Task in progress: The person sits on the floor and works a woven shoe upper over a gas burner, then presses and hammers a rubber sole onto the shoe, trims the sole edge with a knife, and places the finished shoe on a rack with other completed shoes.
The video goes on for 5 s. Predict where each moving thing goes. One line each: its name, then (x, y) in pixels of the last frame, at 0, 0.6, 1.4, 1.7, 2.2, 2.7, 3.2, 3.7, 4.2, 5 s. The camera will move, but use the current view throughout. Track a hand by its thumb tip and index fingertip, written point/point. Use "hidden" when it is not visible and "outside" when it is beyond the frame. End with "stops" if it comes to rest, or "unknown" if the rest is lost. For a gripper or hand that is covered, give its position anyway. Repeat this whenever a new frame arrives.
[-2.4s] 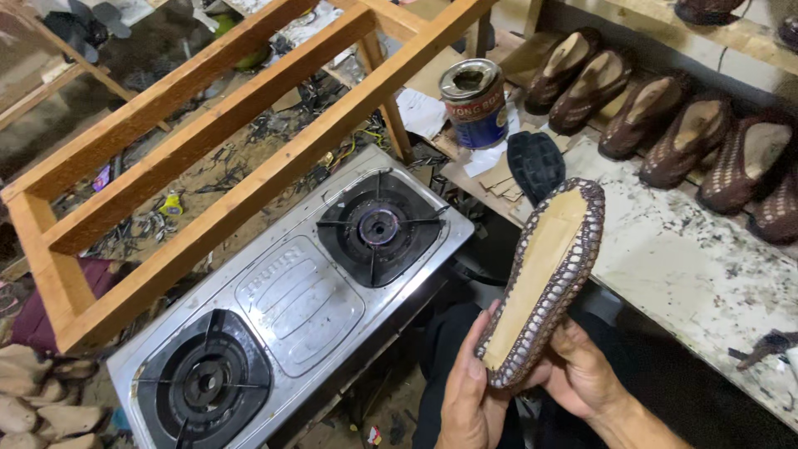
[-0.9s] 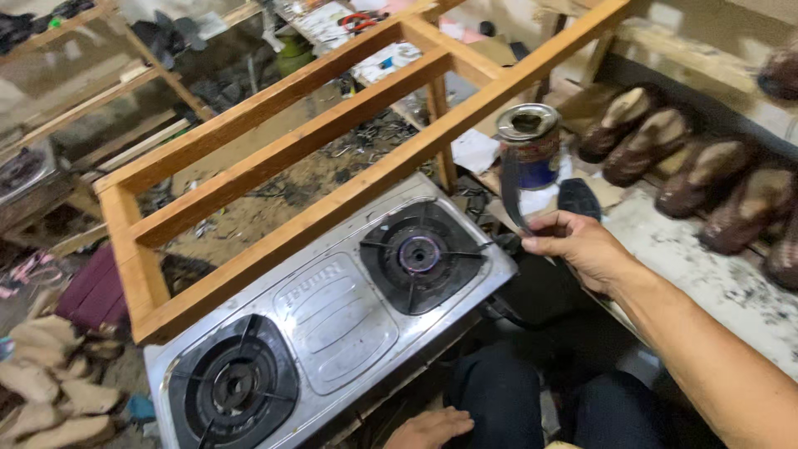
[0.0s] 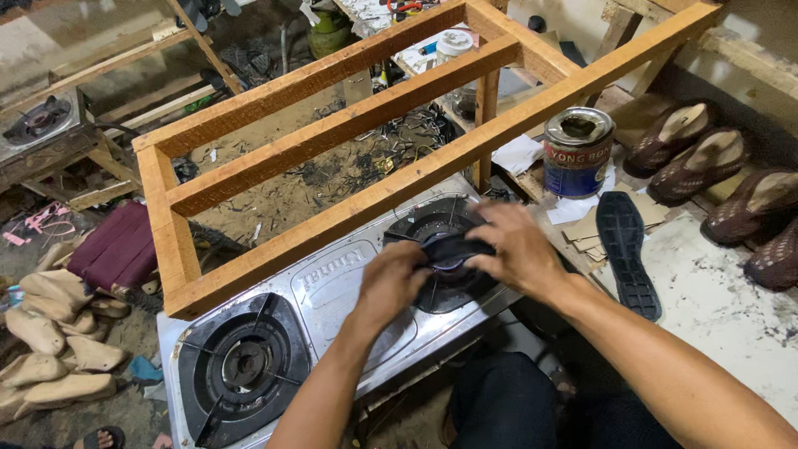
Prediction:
black rubber sole: (451, 251) (457, 271) (516, 251) (659, 314) outside outside outside outside outside outside
left hand: (433, 269)/(426, 252) (438, 284)/(435, 267) outside outside outside/(582, 422) outside/(594, 447) outside outside outside outside
right hand: (455, 261)/(460, 238) (463, 286)/(467, 258) (528, 263)/(542, 236) (657, 318)/(666, 302) outside outside outside outside outside outside

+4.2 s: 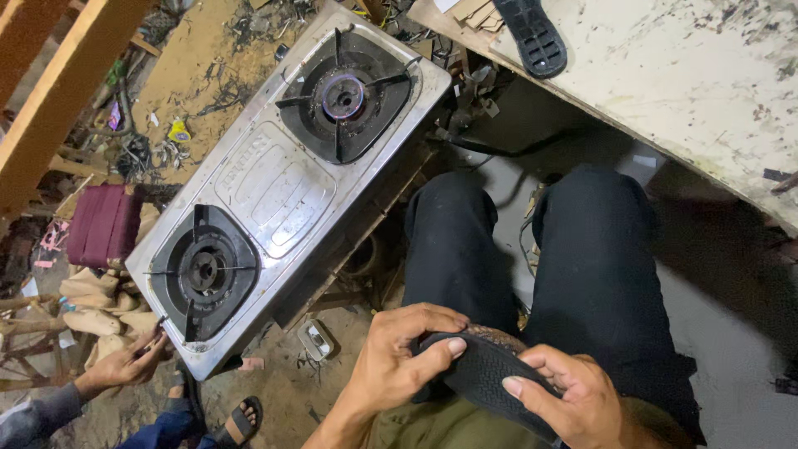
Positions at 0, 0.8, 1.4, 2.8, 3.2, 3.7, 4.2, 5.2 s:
brown woven shoe on a last: (489, 349) (497, 366) (522, 355) (536, 265) (537, 271) (513, 265) (510, 263) (499, 287)
black rubber sole: (489, 377) (495, 394) (516, 382) (535, 296) (535, 291) (518, 305) (504, 276) (490, 297)
left hand: (458, 345)/(458, 326) (449, 364)/(440, 349) (497, 369)/(479, 352) (524, 256)/(517, 246) (531, 248)/(533, 198) (520, 263)/(502, 226) (511, 279)/(498, 247) (502, 300)/(492, 278)
right hand: (513, 386)/(512, 379) (544, 413)/(548, 398) (540, 383)/(553, 378) (558, 286)/(565, 266) (559, 289)/(570, 273) (527, 300)/(539, 277) (519, 298)/(533, 280) (506, 313)/(516, 296)

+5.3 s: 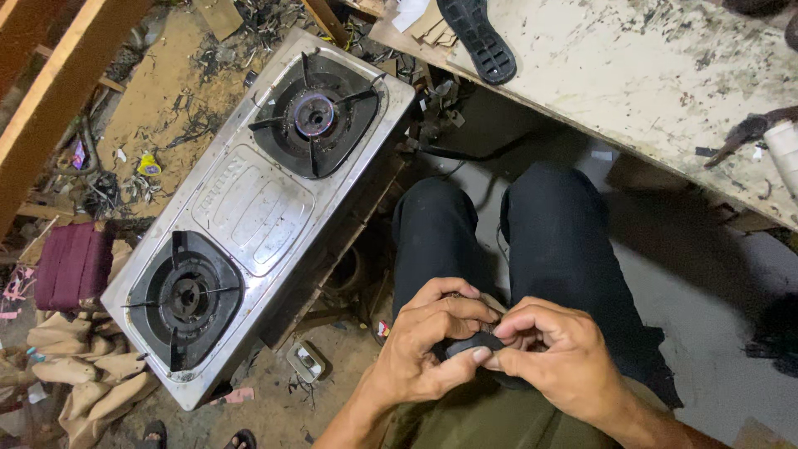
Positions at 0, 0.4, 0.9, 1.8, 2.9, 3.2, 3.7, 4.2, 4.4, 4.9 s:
brown woven shoe on a last: (484, 334) (465, 337) (457, 349) (458, 344) (488, 357) (486, 354) (490, 344) (501, 350) (506, 351) (512, 353)
black rubber sole: (476, 347) (465, 369) (452, 380) (457, 375) (482, 378) (474, 381) (482, 362) (506, 363) (507, 369) (518, 366)
left hand: (486, 356)/(468, 332) (440, 353)/(425, 341) (431, 379)/(422, 355) (427, 370)/(415, 358) (482, 394)/(497, 323) (483, 389)/(506, 323) (487, 378)/(497, 317) (499, 382)/(513, 328) (491, 380)/(514, 327) (513, 374)/(517, 331)
right hand: (491, 358)/(498, 338) (490, 358)/(488, 334) (471, 396)/(477, 366) (488, 389)/(488, 352) (508, 377)/(504, 343) (505, 373)/(517, 358) (492, 355)/(507, 345) (519, 367)/(525, 334) (530, 371)/(534, 345) (519, 358)/(527, 350)

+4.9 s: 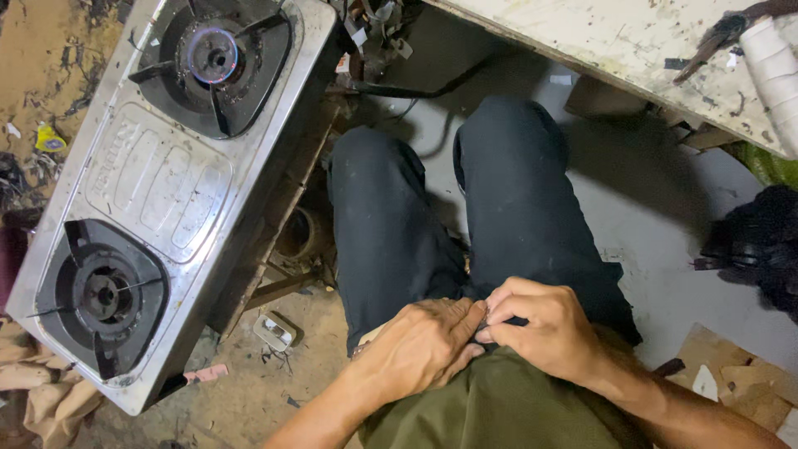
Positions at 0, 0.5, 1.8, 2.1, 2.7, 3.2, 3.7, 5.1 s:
brown woven shoe on a last: (476, 329) (489, 331) (438, 362) (479, 333) (459, 273) (461, 265) (461, 282) (461, 236)
black rubber sole: (484, 343) (493, 349) (507, 376) (484, 356) (412, 270) (400, 254) (474, 265) (490, 237)
hammer with white wrapped handle: (763, 45) (763, 45) (763, 45) (763, 45) (763, 45) (763, 45) outside (570, 134)
left hand: (478, 355)/(480, 306) (481, 364)/(486, 322) (498, 397)/(497, 363) (468, 354)/(464, 322) (432, 254)/(391, 175) (419, 252)/(395, 164) (428, 190)/(431, 183) (471, 142)/(492, 165)
right hand: (485, 332)/(493, 323) (515, 352)/(519, 324) (517, 388)/(517, 359) (528, 340)/(502, 294) (489, 287)/(470, 233) (476, 273)/(460, 232) (746, 67)/(797, 24) (533, 174)/(518, 172)

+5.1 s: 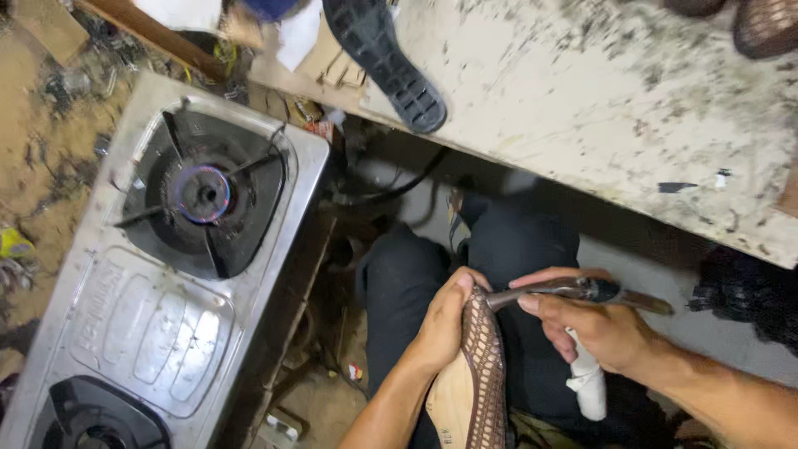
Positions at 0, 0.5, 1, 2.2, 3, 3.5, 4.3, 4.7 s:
brown woven shoe on a last: (471, 380) (472, 387) (472, 381) outside (463, 335) (464, 312) (456, 340) (500, 359)
black rubber sole: (503, 380) (505, 388) (501, 383) hidden (492, 336) (488, 308) (490, 332) (475, 317)
hammer with white wrapped handle: (586, 318) (592, 386) (570, 355) outside outside (600, 416) (587, 387) (594, 362)
left hand: (467, 273)/(491, 290) (452, 280)/(477, 294) (453, 288)/(471, 302) outside/(571, 436) (446, 330)/(503, 346) (449, 320)/(497, 333) (434, 353)/(484, 364) (449, 422)/(450, 354)
right hand: (537, 307)/(519, 296) (526, 369)/(510, 353) (516, 338)/(502, 322) outside outside/(539, 400) (534, 413)/(521, 381) (586, 380)/(580, 320) (569, 371)/(575, 331)

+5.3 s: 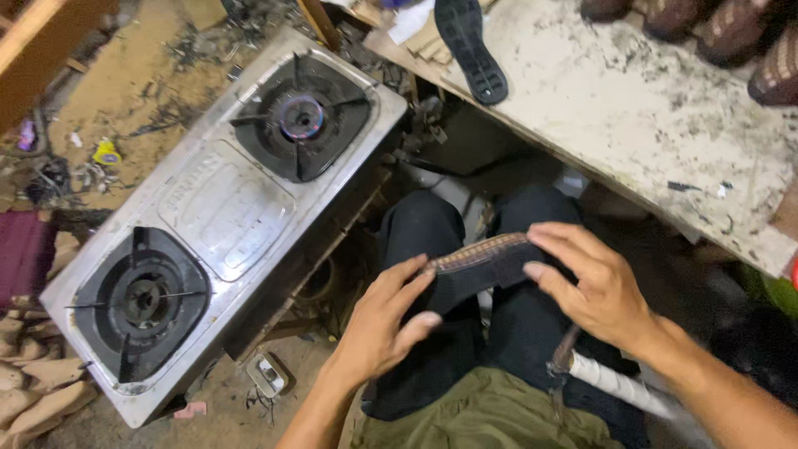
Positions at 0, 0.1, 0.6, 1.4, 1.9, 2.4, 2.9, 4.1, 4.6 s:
brown woven shoe on a last: (480, 259) (468, 264) (457, 266) (474, 271) (476, 281) (487, 285) (494, 299) (473, 338) hidden
black rubber sole: (484, 274) (468, 260) (458, 282) (480, 295) (493, 301) (496, 311) (504, 324) (491, 354) hidden
left hand: (432, 322)/(426, 273) (436, 311)/(423, 253) (443, 302)/(443, 255) (467, 313)/(476, 276) (470, 321)/(477, 294) (477, 318)/(479, 296) (484, 339)/(485, 311) (504, 344)/(505, 278) (393, 259)/(390, 218)
right hand: (529, 277)/(532, 238) (515, 291)/(521, 234) (484, 293)/(482, 253) (486, 301)/(491, 287) (494, 316)/(494, 282) (521, 324)/(522, 294) (528, 328)/(533, 309) (586, 328)/(588, 300) unknown

